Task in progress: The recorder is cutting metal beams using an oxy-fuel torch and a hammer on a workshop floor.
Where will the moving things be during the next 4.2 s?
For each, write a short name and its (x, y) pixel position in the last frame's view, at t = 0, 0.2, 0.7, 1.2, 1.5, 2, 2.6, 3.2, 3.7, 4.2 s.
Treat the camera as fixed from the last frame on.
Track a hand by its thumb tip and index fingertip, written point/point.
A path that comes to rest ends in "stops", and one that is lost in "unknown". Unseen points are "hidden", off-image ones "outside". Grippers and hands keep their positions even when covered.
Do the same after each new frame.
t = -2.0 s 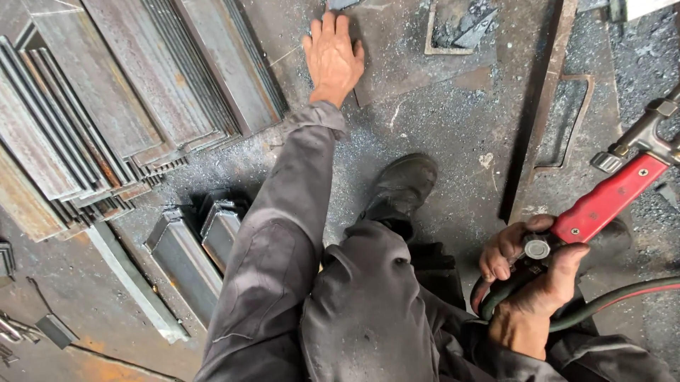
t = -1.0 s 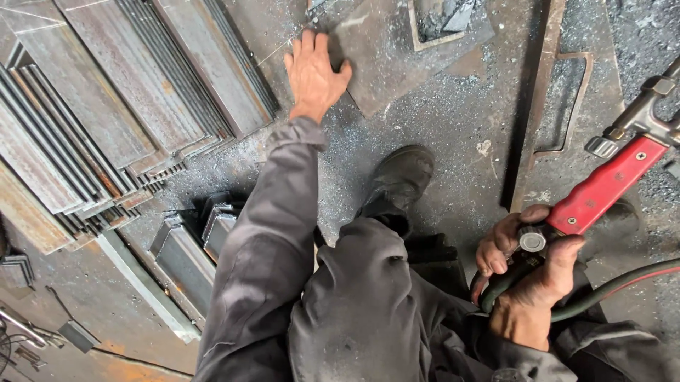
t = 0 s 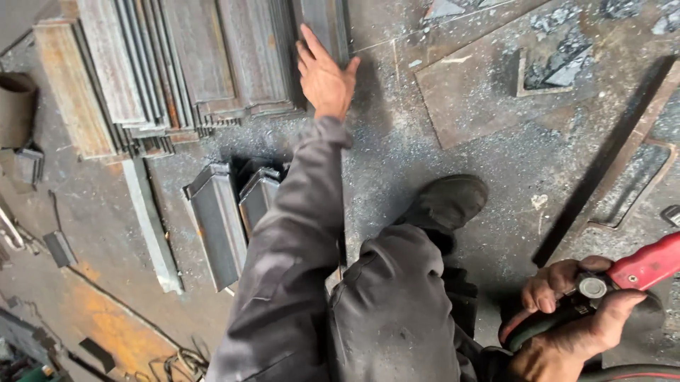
oxy-fuel cutting torch with red handle: (650, 263) (657, 264) outside outside outside outside outside outside outside (646, 265)
short grey angle iron piece: (319, 32) (322, 34) (321, 34) (528, 87) (522, 84) (526, 70) (498, 79) stops
rusty straightedge guide bar with handle: (622, 159) (622, 159) (622, 159) (622, 159) (622, 159) (622, 159) (600, 171) (596, 175) (569, 103) (564, 82)
left hand: (353, 61)/(297, 29) (349, 61)/(293, 24) (346, 89)/(311, 75) (467, 136)/(459, 103) (462, 127)/(462, 98) (474, 128)/(473, 102) (652, 215)/(626, 216) (608, 192)/(590, 183) (584, 111)/(577, 124) (574, 62)/(577, 67)
right hand: (641, 308)/(583, 278) (645, 309)/(588, 282) (661, 333)/(604, 296) (658, 349)/(600, 303) (675, 361)/(610, 302) outside/(592, 291) outside/(590, 315) outside/(611, 311) outside/(678, 356) (643, 320)/(567, 279)

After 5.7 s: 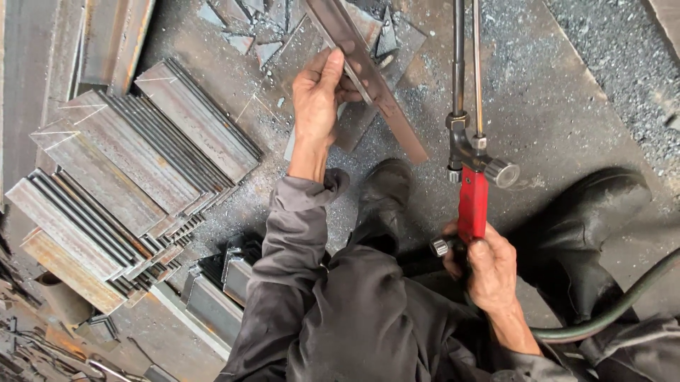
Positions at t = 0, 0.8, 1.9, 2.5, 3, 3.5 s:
oxy-fuel cutting torch with red handle: (473, 189) (466, 185) (436, 198) (424, 199) (442, 198) (447, 192)
left hand: (335, 52)/(350, 44) (337, 52)/(347, 42) (352, 133)/(354, 123) (386, 169)/(383, 149) (325, 43)/(329, 40) (323, 42)/(326, 38)
right hand: (479, 243)/(449, 227) (469, 239)/(450, 230) (445, 237)/(450, 227) (433, 240)/(443, 228) (441, 237)/(449, 225) (446, 230)/(448, 219)

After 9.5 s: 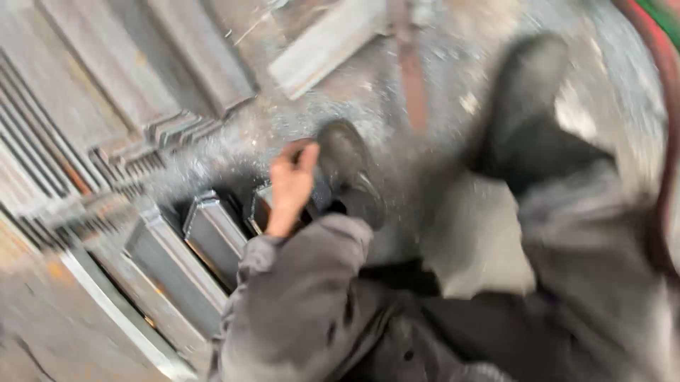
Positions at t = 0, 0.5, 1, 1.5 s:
left hand: (310, 144)/(307, 140) (300, 66)/(285, 54) outside/(617, 36) (601, 68)/(564, 37)

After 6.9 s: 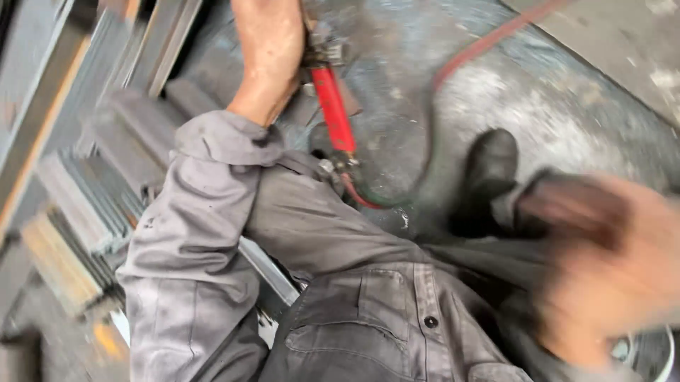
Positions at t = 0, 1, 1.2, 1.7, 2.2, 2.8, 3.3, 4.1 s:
oxy-fuel cutting torch with red handle: (327, 90) (366, 152) (362, 153) (358, 152) (358, 154) (356, 156) (358, 160) (355, 162)
left hand: outside/(300, 3) (282, 99)/(284, 105) (298, 89)/(291, 95) (293, 86)/(289, 86) stops
right hand: (497, 212)/(507, 161) (356, 187)/(352, 191) (352, 183)/(352, 188) (347, 178)/(350, 184) (345, 180)/(349, 185) (344, 181)/(349, 187) stops

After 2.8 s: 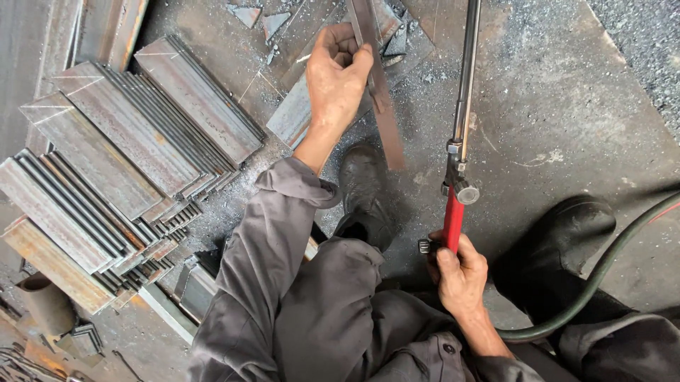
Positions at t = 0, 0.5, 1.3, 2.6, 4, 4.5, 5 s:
oxy-fuel cutting torch with red handle: (455, 202) (453, 204) (448, 207) (433, 199) (405, 186) (382, 182) (399, 211)
rusty straightedge guide bar with handle: (377, 74) (379, 79) (385, 74) (369, 73) (266, 100) stops
left hand: (367, 46)/(358, 35) (371, 45)/(362, 30) (370, 50)/(362, 39) (366, 59)/(349, 44) (413, 186)/(412, 147) (396, 194)/(390, 169) (409, 212)/(403, 192)
right hand: (441, 249)/(433, 237) (438, 249)/(432, 239) (436, 252)/(430, 241) (424, 245)/(423, 241) unknown

